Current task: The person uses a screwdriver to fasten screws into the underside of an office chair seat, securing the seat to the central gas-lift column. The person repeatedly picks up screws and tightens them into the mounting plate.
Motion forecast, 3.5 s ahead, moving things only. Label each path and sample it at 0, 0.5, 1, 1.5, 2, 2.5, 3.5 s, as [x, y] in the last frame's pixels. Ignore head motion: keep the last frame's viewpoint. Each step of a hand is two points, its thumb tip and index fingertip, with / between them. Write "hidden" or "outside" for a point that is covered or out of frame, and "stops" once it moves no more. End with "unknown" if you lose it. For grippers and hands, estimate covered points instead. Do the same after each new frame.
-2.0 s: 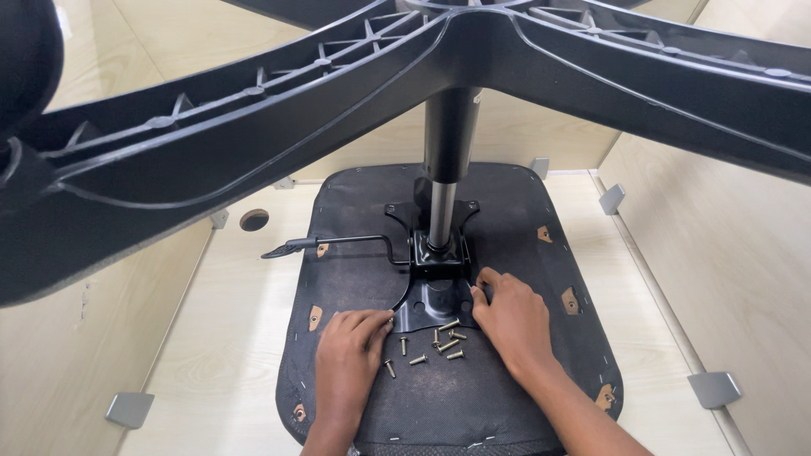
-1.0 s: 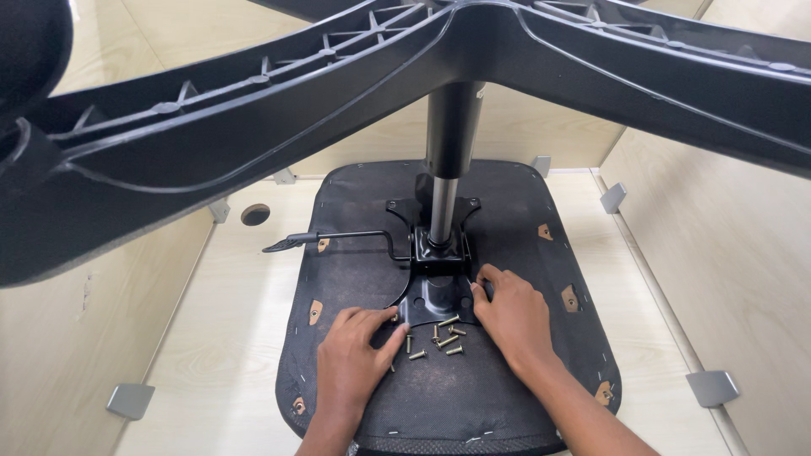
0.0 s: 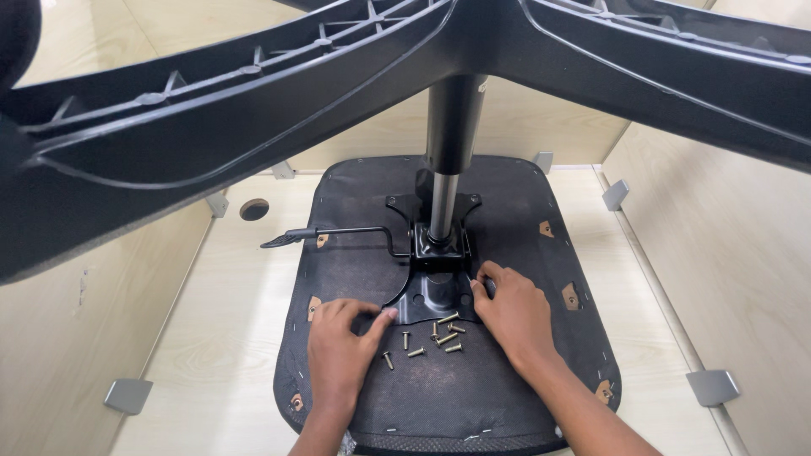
left hand: [392, 317]/[375, 310] [396, 320]/[384, 311] [374, 309]/[369, 307] [380, 315]/[371, 306] [375, 312]/[370, 307] [378, 315]/[373, 311] [383, 319]/[376, 302]

